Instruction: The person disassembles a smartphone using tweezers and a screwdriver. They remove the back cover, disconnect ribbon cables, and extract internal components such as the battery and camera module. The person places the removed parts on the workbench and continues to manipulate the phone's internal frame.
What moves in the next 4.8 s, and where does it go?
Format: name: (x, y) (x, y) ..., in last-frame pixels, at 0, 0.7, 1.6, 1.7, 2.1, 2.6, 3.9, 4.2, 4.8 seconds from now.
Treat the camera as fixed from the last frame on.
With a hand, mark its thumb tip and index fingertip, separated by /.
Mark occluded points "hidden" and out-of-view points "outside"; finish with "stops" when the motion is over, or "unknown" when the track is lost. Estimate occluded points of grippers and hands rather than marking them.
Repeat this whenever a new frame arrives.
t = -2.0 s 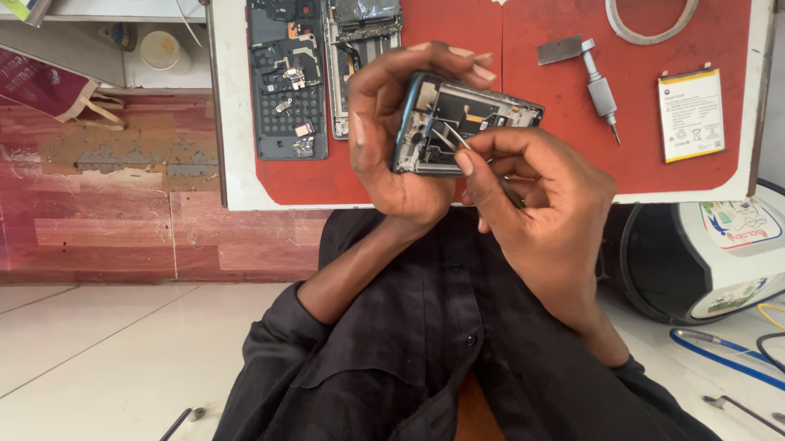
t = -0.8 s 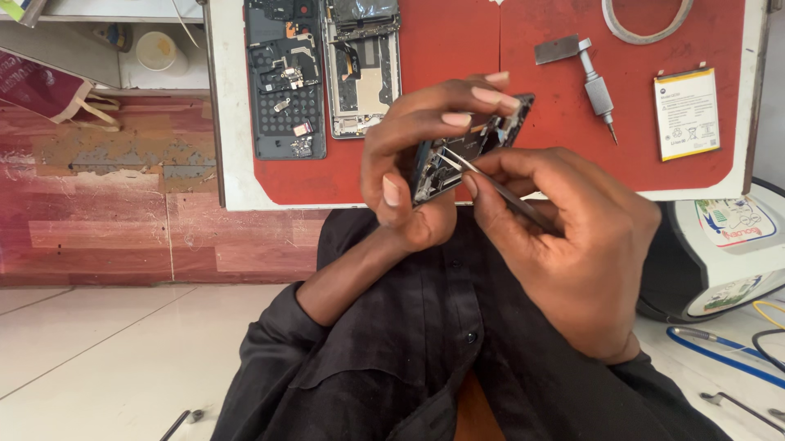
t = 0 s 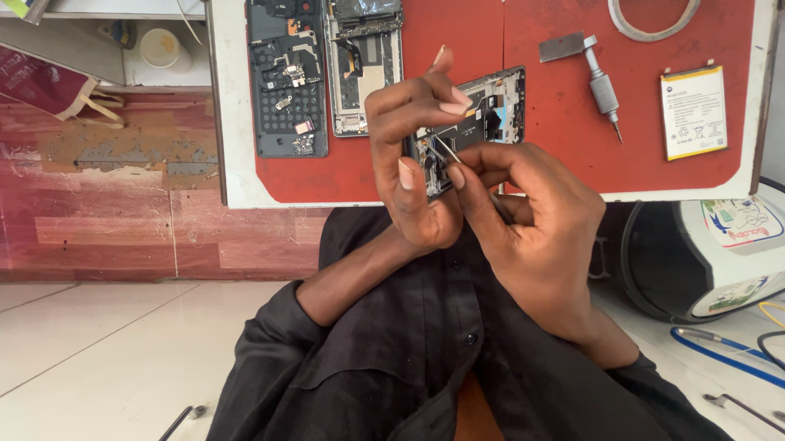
opened smartphone frame with blue patches: (470, 131) (473, 132) (470, 132) (471, 132) (469, 139) (460, 134) (429, 155) (425, 155) (493, 124)
metal tweezers: (459, 162) (464, 162) (498, 167) (500, 165) (526, 146) (519, 143) (502, 49) (530, 48) (630, 79)
small black rectangular speaker module: hidden hidden hidden hidden (436, 139) (459, 130) (459, 47) (453, 62) (453, 62)
tiny round vibration motor: (428, 162) hidden hidden hidden hidden (424, 162) (371, 169) (363, 165) (416, 142)
left hand: (402, 165)/(450, 116) (411, 174)/(454, 121) (406, 159)/(426, 108) (403, 159)/(423, 107) (395, 167)/(410, 106) (388, 161)/(406, 101) (339, 148)/(352, 119) (330, 136)/(358, 130) (360, 83)/(467, 44)
right hand: (460, 170)/(465, 157) (467, 172)/(468, 157) (478, 159)/(486, 143) (478, 152)/(491, 140) (430, 161)/(464, 101) (457, 146)/(482, 97) (464, 55)/(476, 28) (491, 61)/(506, 29) (569, 93)/(567, 96)

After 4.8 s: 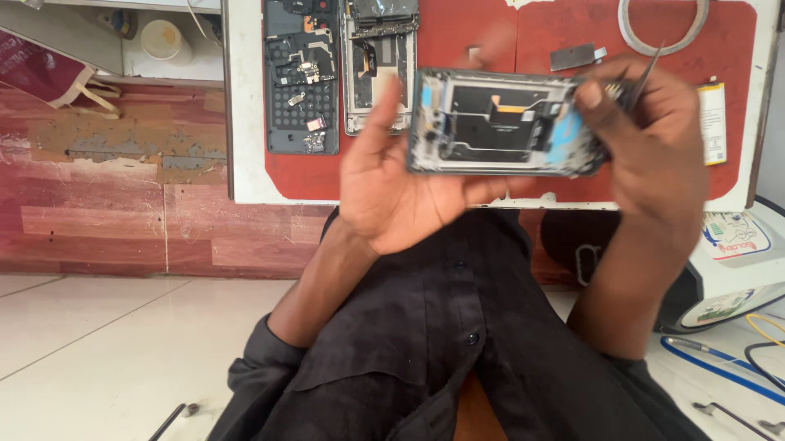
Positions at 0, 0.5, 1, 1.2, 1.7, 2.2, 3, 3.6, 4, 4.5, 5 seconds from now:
opened smartphone frame with blue patches: (505, 124) (533, 141) (480, 105) (498, 128) (465, 73) (437, 65) (487, 46) (510, 49) (513, 46) (496, 48) (477, 47)
metal tweezers: (640, 86) (632, 40) (564, 133) (596, 139) (541, 158) hidden hidden hidden hidden hidden hidden
tiny round vibration motor: (429, 137) (470, 198) hidden hidden hidden hidden hidden hidden hidden hidden hidden
left hand: (379, 76)/(484, 43) (466, 124)/(530, 84) (456, 178)/(451, 40) (502, 181)/(458, 64) (529, 138)/(533, 122) (516, 127)/(516, 118) (568, 119)/(571, 96) (570, 137)/(581, 109) (569, 137)/(581, 111) (562, 128)/(568, 101) (543, 123)/(554, 95)
right hand: (580, 97)/(578, 101) (611, 60)/(614, 42) (567, 136)/(568, 119) (600, 94)/(597, 82) (540, 147)/(543, 127) (531, 131)/(531, 118) (575, 112)/(575, 110) (568, 125)/(580, 116) (570, 127)/(583, 119) (563, 125)/(574, 115) (550, 119)/(565, 108)

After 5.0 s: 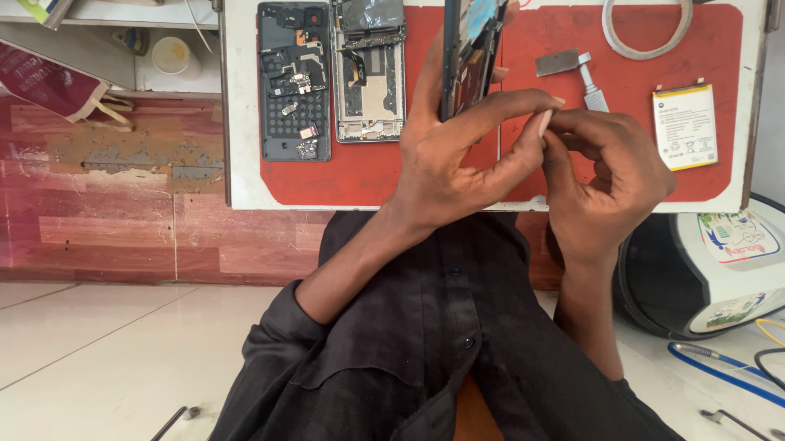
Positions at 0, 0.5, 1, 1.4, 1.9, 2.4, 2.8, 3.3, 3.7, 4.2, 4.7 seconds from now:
opened smartphone frame with blue patches: (471, 54) (464, 57) (461, 62) (459, 62) (445, 59) (424, 52) (458, 47) (448, 44) (444, 44) (437, 46) (432, 45)
metal tweezers: hidden hidden hidden hidden hidden hidden (521, 143) (519, 150) (512, 134) (522, 123) (532, 129)
left hand: (538, 126)/(547, 99) (538, 129)/(544, 104) (535, 130)/(541, 105) (534, 135)/(540, 111) (530, 129)/(529, 109) (503, 113)/(500, 100) (511, 113)/(507, 100) (522, 123)/(499, 102) (491, 108)/(479, 99) (503, 106)/(495, 94) (488, 105)/(481, 105)
right hand: (546, 122)/(561, 111) (543, 127)/(558, 118) (538, 128)/(556, 118) (537, 128)/(552, 123) (537, 129)/(551, 126) (537, 122)/(538, 114) (545, 126)/(513, 115) (551, 116)/(535, 132) (544, 131)/(511, 106) (521, 135)/(522, 110) (538, 127)/(533, 105)

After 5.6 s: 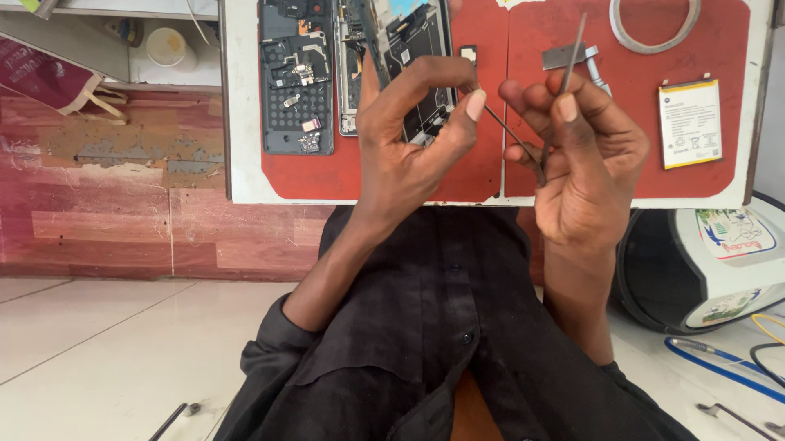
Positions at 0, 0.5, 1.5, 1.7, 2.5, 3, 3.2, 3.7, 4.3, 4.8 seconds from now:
opened smartphone frame with blue patches: (412, 49) (432, 40) (438, 54) (440, 54) (419, 63) (413, 73) (413, 76) (401, 80) (355, 94) (337, 137)
metal tweezers: (540, 129) (502, 133) (524, 130) (526, 142) (523, 137) (515, 188) (508, 189) (495, 193) (493, 191) (493, 187)
left hand: (476, 100)/(468, 98) (486, 94)/(473, 94) (507, 124)/(509, 108) (519, 135)/(510, 106) (371, 55)/outside (349, 66)/(346, 8) (345, 69)/(334, 12) (357, 96)/(322, 29) (336, 143)/(297, 70) (295, 162)/(346, 92)
right hand: (568, 102)/(556, 81) (519, 137)/(511, 96) (523, 127)/(532, 110) (525, 125)/(537, 102) (522, 136)/(531, 135) (487, 177)/(495, 162) (481, 179)/(489, 165) (468, 180)/(476, 166) (464, 177)/(474, 166) (464, 172)/(484, 157)

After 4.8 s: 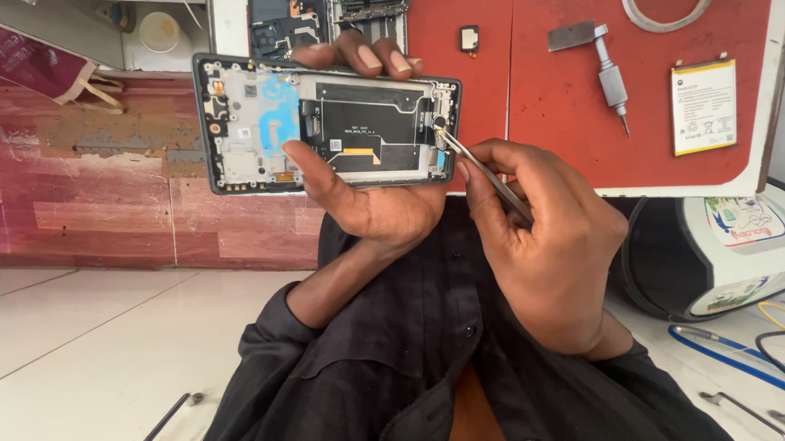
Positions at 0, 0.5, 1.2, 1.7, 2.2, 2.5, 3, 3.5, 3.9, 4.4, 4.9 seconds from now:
opened smartphone frame with blue patches: (329, 127) (326, 154) (320, 168) (313, 150) (317, 178) (336, 208) (348, 199) (391, 227) (380, 233) (378, 232) (357, 225)
metal tweezers: (493, 179) (497, 180) (496, 179) (514, 184) (501, 184) (499, 181) (492, 180) (494, 174) (488, 177) (483, 169) (474, 161)
left hand: (285, 155)/(338, 79) (321, 187)/(332, 121) (340, 205)/(323, 131) (310, 187)/(303, 105) (356, 220)/(318, 138) (409, 241)/(345, 174) (438, 247)/(345, 164) (478, 280)/(370, 251) (463, 295)/(351, 261) (477, 274)/(355, 253) (445, 271)/(331, 228)

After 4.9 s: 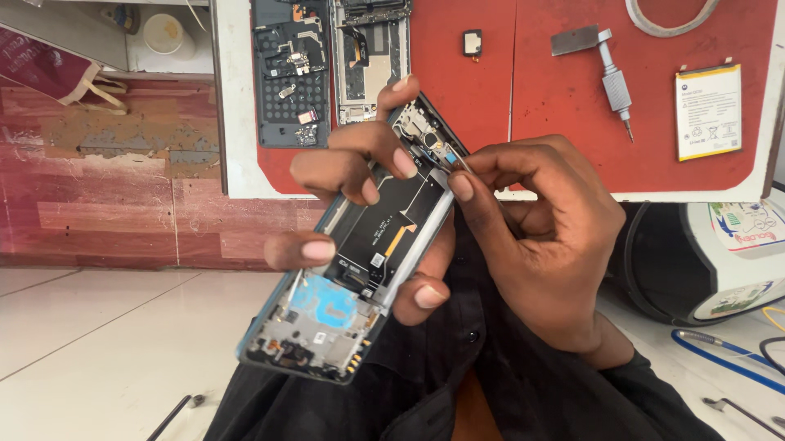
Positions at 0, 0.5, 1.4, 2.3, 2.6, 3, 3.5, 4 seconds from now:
opened smartphone frame with blue patches: (356, 245) (341, 241) (339, 242) (363, 259) (364, 266) (328, 262) (426, 143) (440, 132)
metal tweezers: (473, 176) (469, 176) (531, 173) (529, 180) (546, 171) (610, 147) (582, 150) (594, 161)
tiny round vibration motor: (429, 140) (425, 141) (457, 158) (469, 154) (484, 155) (578, 129) (557, 138) (548, 143)
left hand: (443, 291)/(330, 249) (405, 292)/(312, 232) (416, 287)/(337, 216) (457, 288)/(369, 228) (450, 291)/(372, 240) (402, 230)/(377, 150) (471, 150)/(491, 101) (520, 169)/(519, 145)
right hand: (460, 172)/(470, 161) (461, 170)/(474, 160) (468, 175)/(479, 145) (476, 157)/(488, 158) (493, 163)/(499, 162) (584, 144)/(569, 148) (569, 151)/(556, 146) (558, 153)/(553, 151)

